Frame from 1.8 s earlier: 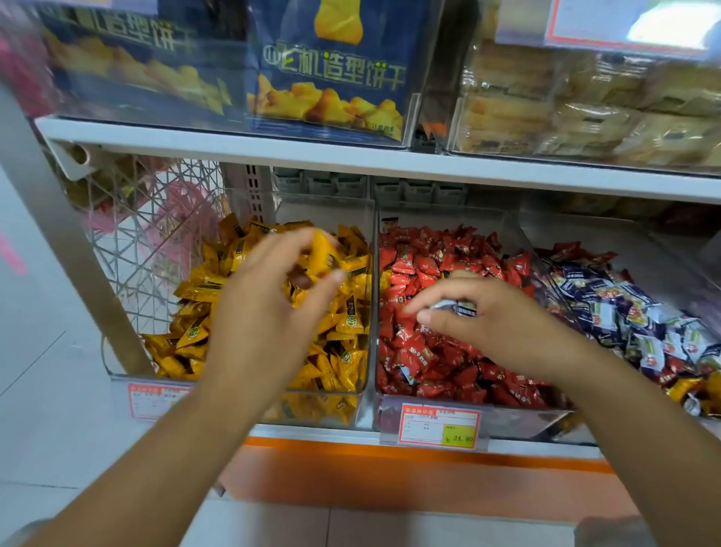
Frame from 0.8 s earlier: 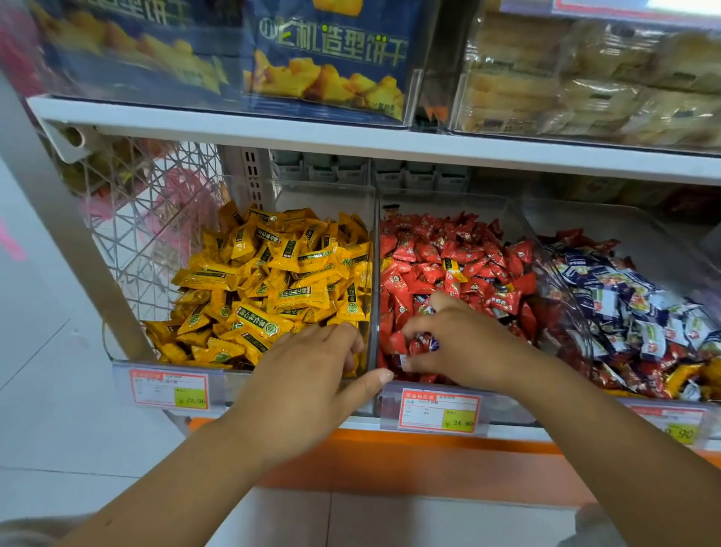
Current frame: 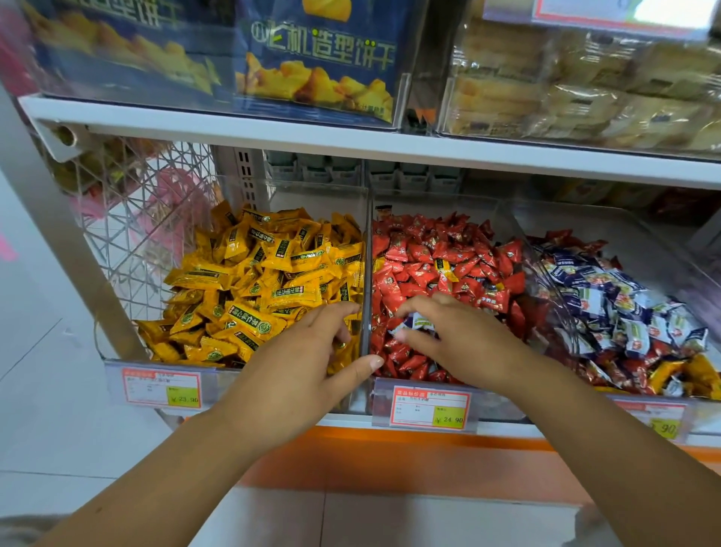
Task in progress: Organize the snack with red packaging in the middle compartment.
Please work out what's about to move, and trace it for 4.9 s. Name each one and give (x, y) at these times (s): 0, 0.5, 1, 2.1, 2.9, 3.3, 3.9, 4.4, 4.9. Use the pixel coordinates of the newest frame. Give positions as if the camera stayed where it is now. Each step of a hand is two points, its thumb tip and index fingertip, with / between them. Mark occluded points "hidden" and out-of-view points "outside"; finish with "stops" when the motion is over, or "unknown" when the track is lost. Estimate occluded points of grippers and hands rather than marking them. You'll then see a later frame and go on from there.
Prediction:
blue and white wrapped candy: (419, 324) (560, 246) (561, 272) hidden hidden hidden hidden hidden hidden
yellow wrapped candy: (446, 270) (446, 270) (446, 270) (428, 232) (290, 283) (290, 283) (290, 283) (290, 283) hidden
yellow wrapped candy: hidden hidden hidden hidden (384, 260) (390, 267) (317, 256) (317, 256) hidden
left hand: (381, 363)/(369, 292) (390, 357)/(370, 270) (391, 346)/(370, 267) (386, 344)/(367, 255) (387, 344)/(374, 273) (390, 342)/(378, 272) (385, 341)/(373, 274) (371, 299)/(368, 270) (347, 300)/(348, 261)
right hand: (396, 329)/(394, 310) (527, 238)/(537, 241) (550, 275)/(566, 258) (426, 229)/(431, 244) (374, 260)/(379, 251) (382, 267)/(388, 255) (413, 227)/(396, 220) (387, 251)/(392, 248) (393, 276)/(388, 262)

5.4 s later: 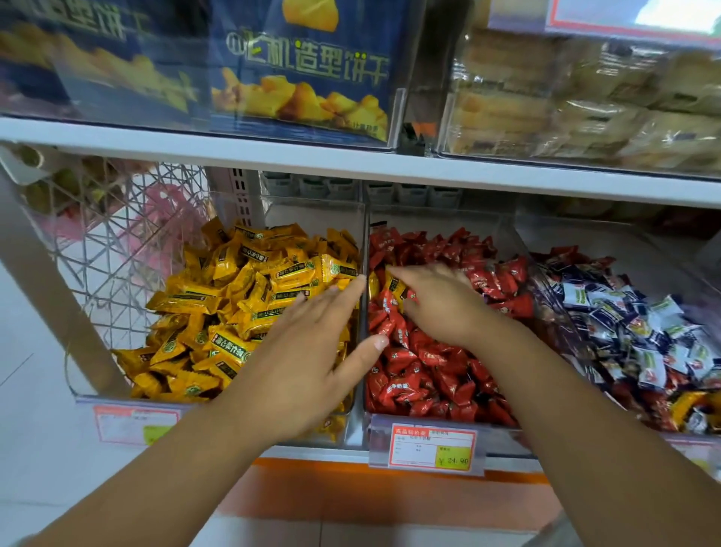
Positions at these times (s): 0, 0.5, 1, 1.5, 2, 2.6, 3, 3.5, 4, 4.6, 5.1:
yellow wrapped candy: (396, 263) (397, 244) (260, 281) stops
yellow wrapped candy: (394, 289) (394, 289) (394, 289) (398, 286) (272, 311) stops
yellow wrapped candy: hidden hidden (373, 287) (373, 287) (373, 287) (382, 284) (392, 231) hidden hidden hidden hidden
yellow wrapped candy: hidden hidden hidden hidden hidden hidden (409, 270) (394, 264) (380, 258) (293, 276) (293, 276)
left hand: (382, 341)/(366, 266) (383, 353)/(366, 271) (381, 353)/(365, 274) (384, 364)/(368, 279) (381, 368)/(367, 286) (384, 368)/(366, 286) (380, 368)/(366, 286) (383, 369)/(364, 284) (384, 368)/(367, 290) (379, 369)/(363, 287) (380, 370)/(366, 292)
right hand: (402, 299)/(384, 262) (400, 245)/(395, 228) (397, 296)/(379, 267) (398, 289)/(395, 278) (383, 285)/(376, 264) (388, 265)/(385, 264) (425, 224)/(423, 225) (395, 282)/(386, 251) (380, 283)/(370, 269) (394, 255)/(381, 250) (401, 312)/(384, 288)

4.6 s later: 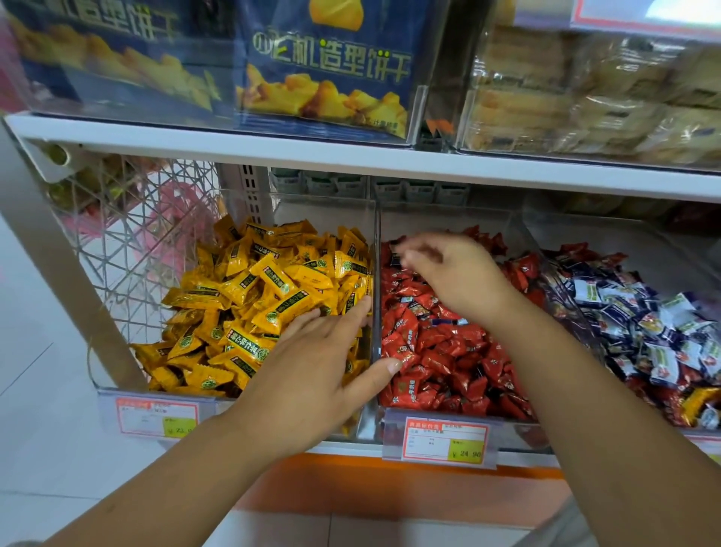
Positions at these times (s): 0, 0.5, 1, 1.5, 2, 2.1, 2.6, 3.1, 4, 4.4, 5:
blue and white wrapped candy: (415, 306) (415, 306) (415, 306) (414, 284) (436, 270) (439, 252) (480, 254) (538, 257) hidden hidden hidden
dark blue wrapped candy: (394, 258) (394, 258) (394, 258) (394, 258) (394, 258) (394, 258) (403, 257) (515, 251) hidden hidden hidden
blue and white wrapped candy: hidden hidden hidden hidden hidden hidden hidden (470, 313) (468, 301) (489, 285) (422, 313)
right hand: (405, 251)/(392, 247) (412, 308)/(394, 285) (420, 265)/(410, 256) (419, 273)/(400, 271) (418, 274)/(408, 270) (423, 249)/(415, 248) (390, 262)/(397, 251) (496, 242)/(492, 240) (442, 312)/(432, 285) (448, 291)/(439, 277) (424, 307)/(429, 286)

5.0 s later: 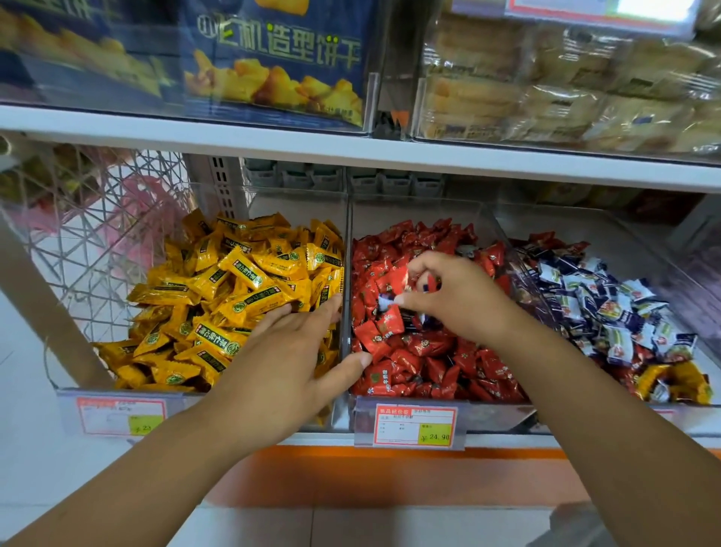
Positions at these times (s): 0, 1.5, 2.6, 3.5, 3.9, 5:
blue and white wrapped candy: (390, 301) (390, 319) (405, 308) (433, 279) (519, 248) hidden
left hand: (369, 355)/(354, 276) (368, 354)/(353, 276) (367, 354)/(354, 277) (367, 356)/(352, 272) (361, 368)/(351, 269) (377, 366)/(356, 267)
right hand: (395, 296)/(401, 276) (423, 288)/(412, 273) (418, 306)/(400, 298) (415, 288)/(415, 268) (488, 254)/(487, 244) (400, 301)/(392, 265)

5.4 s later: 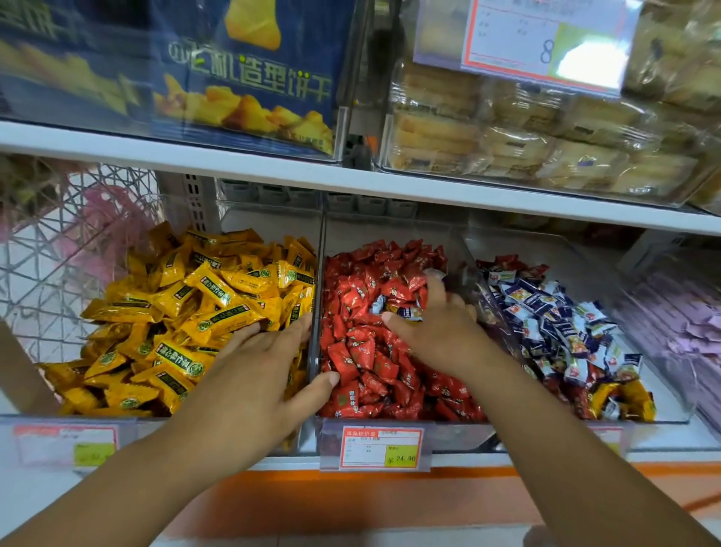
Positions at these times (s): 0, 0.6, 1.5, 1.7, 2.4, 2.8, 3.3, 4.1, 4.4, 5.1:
yellow wrapped candy: (223, 319) (223, 319) (223, 319) (223, 319) (223, 319) (223, 319) (149, 307) stops
yellow wrapped candy: (406, 312) (402, 295) (411, 312) (415, 304) (379, 318) (381, 305) (272, 255) hidden hidden hidden
yellow wrapped candy: hidden hidden (383, 350) (383, 350) (370, 332) (388, 344) (256, 285) hidden hidden hidden
yellow wrapped candy: hidden hidden (356, 312) (356, 312) (355, 319) (371, 302) (245, 232) hidden hidden hidden
blue and white wrapped candy: hidden hidden (336, 318) (336, 318) (336, 318) (336, 318) (336, 318) (336, 318) (397, 287) (460, 267)
left hand: (336, 376)/(327, 286) (332, 376)/(325, 287) (332, 373)/(322, 292) (334, 374)/(323, 290) (332, 379)/(322, 297) (311, 401)/(316, 309) (232, 363)/(256, 314) (348, 361)/(328, 280) (344, 359)/(325, 272) (336, 365)/(316, 286)
right hand: (385, 311)/(426, 272) (380, 304)/(382, 279) (401, 316)/(394, 285) (410, 310)/(401, 278) (352, 333)/(339, 297) (345, 318)/(363, 315) (242, 254)/(242, 247) (345, 345)/(338, 310) (384, 291)/(378, 280) (445, 266)/(431, 251)

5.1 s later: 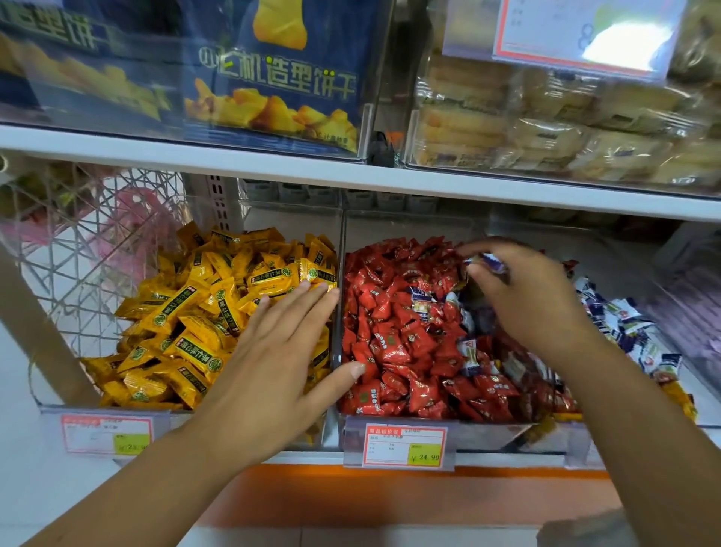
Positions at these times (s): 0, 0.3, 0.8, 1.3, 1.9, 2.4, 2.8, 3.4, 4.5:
blue and white wrapped candy: (421, 302) (421, 302) (420, 300) (459, 286) hidden hidden hidden hidden hidden
blue and white wrapped candy: (469, 354) (469, 354) (469, 354) (469, 354) (469, 354) (462, 355) (462, 281) (462, 314) (484, 269)
left hand: (360, 362)/(339, 284) (366, 367)/(336, 277) (360, 378)/(333, 280) (367, 373)/(341, 278) (492, 357)/(488, 306) (467, 375)/(463, 343) (462, 285)/(469, 288) (469, 324)/(461, 305) (481, 247)/(485, 244)
right hand: (468, 262)/(454, 248) (480, 279)/(475, 254) (415, 305)/(406, 286) (452, 291)/(442, 259) (533, 314)/(519, 290) (550, 347)/(539, 303) (555, 343)/(538, 313) (557, 343)/(539, 318) (563, 346)/(542, 323)

